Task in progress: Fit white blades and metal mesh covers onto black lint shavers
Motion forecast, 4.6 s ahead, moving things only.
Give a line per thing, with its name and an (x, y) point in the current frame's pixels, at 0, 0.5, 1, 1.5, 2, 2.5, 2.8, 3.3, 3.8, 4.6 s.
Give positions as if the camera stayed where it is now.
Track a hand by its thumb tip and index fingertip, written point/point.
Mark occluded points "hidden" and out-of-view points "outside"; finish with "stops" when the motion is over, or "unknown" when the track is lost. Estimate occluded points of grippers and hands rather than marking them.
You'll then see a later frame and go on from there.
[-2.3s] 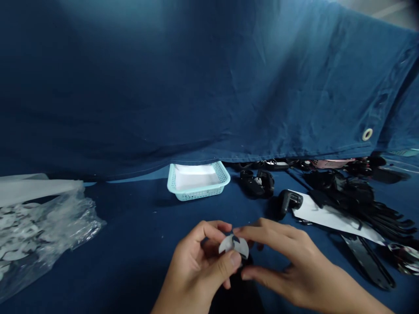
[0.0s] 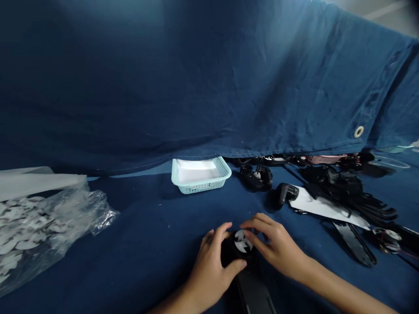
right hand: (249, 234)/(239, 231) (245, 233)/(243, 239) (247, 234)/(244, 238) (246, 235)/(245, 239) (245, 237)/(239, 241) (243, 237)/(248, 243) (243, 235)/(248, 242) (242, 233)/(249, 243) (241, 235)/(243, 238) (248, 238)/(250, 244)

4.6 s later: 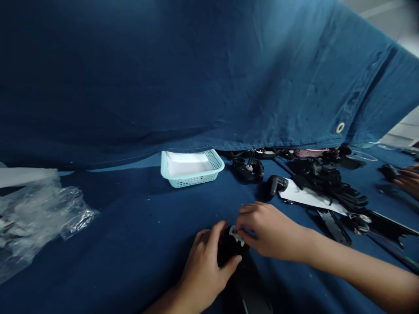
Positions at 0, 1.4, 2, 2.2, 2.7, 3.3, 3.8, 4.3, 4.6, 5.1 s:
white plastic blade: (238, 235) (294, 182) (239, 232) (239, 233) (241, 236) (241, 238) (241, 236) (239, 236) (241, 239) (241, 239)
black lint shaver: (246, 275) (245, 275) (244, 273) (244, 274) (246, 277) (247, 280) (248, 282) stops
right hand: (242, 230)/(244, 236) (285, 179)/(279, 187) (239, 227)/(241, 233) (237, 228)/(240, 232) (240, 232)/(242, 235) (244, 239)/(238, 240) (242, 240)/(237, 245) (258, 236)/(246, 243) (253, 225)/(241, 218) (247, 207)/(240, 216)

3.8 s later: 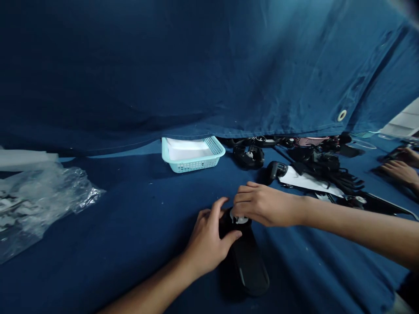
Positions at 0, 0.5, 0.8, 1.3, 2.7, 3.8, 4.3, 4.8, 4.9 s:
black lint shaver: (247, 252) (248, 252) (247, 252) (248, 253) (246, 254) hidden hidden hidden (242, 264)
round metal mesh cover: hidden hidden hidden hidden hidden hidden hidden (162, 172) (233, 156)
right hand: (241, 215)/(237, 221) (257, 210)/(245, 217) (253, 200)/(241, 195) (247, 182)/(240, 193) (243, 197)/(241, 204) unknown

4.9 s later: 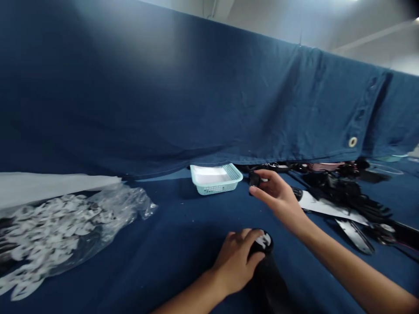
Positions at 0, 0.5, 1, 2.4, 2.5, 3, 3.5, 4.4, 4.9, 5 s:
black lint shaver: (269, 274) (269, 265) (268, 257) (270, 258) stops
round metal mesh cover: (255, 180) (269, 208) (272, 204) (278, 205) stops
left hand: (263, 256)/(266, 236) (258, 254)/(267, 232) (255, 253)/(266, 234) (257, 252)/(265, 228) (258, 252)/(267, 231) (255, 252)/(268, 236) (257, 251)/(264, 231) (257, 252)/(262, 234) (258, 253)/(266, 229) (257, 254)/(266, 232)
right hand: (248, 191)/(251, 176) (269, 210)/(273, 202) (271, 209)/(276, 203) (276, 210)/(277, 200) stops

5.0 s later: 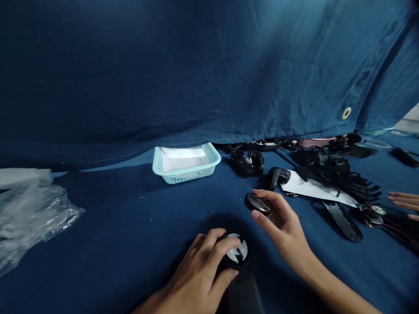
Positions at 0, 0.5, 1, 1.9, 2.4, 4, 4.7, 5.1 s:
black lint shaver: (242, 283) (242, 282) (242, 280) (241, 282) (234, 265) (264, 264) (245, 257) (242, 252)
round metal mesh cover: (257, 204) (257, 204) (246, 230) (237, 243) (215, 225) (228, 237) (220, 230) (218, 231)
left hand: (225, 269)/(239, 242) (226, 269)/(234, 246) (229, 264)/(222, 221) (229, 261)/(237, 224) (215, 243)/(213, 216) (229, 276)/(252, 246) (229, 249)/(219, 201) (220, 233)/(214, 204)
right hand: (253, 211)/(256, 196) (254, 211)/(257, 196) (248, 247)/(243, 214) (240, 264)/(227, 230) (239, 227)/(215, 253) (258, 224)/(238, 223) (246, 244)/(235, 221) (242, 247)/(233, 218)

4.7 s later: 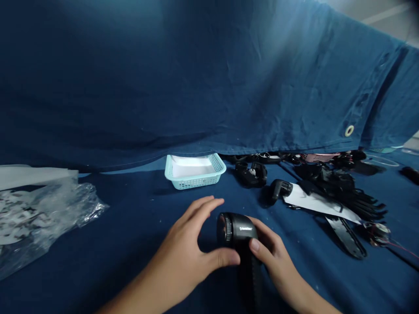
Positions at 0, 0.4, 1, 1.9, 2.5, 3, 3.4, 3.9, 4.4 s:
black lint shaver: (246, 255) (243, 250) (248, 257) (244, 253) (249, 257) (243, 256) (243, 256) (236, 254) (232, 264)
round metal mesh cover: (224, 229) (222, 229) (224, 234) (222, 231) (225, 234) (219, 229) (219, 230) (209, 229) (203, 253)
left hand: (232, 244)/(224, 204) (225, 229)/(220, 207) (228, 253)/(231, 215) (233, 248)/(228, 216) (229, 249)/(227, 217) (227, 243)/(223, 214) (226, 242)/(222, 214) (214, 238)/(210, 214) (221, 281)/(203, 230)
right hand: (247, 242)/(238, 223) (243, 245)/(237, 220) (250, 231)/(237, 223) (248, 237)/(235, 224) (252, 233)/(239, 225) (244, 231)/(225, 234) (245, 231)/(229, 229) (238, 237)/(222, 230) (242, 250)/(221, 246)

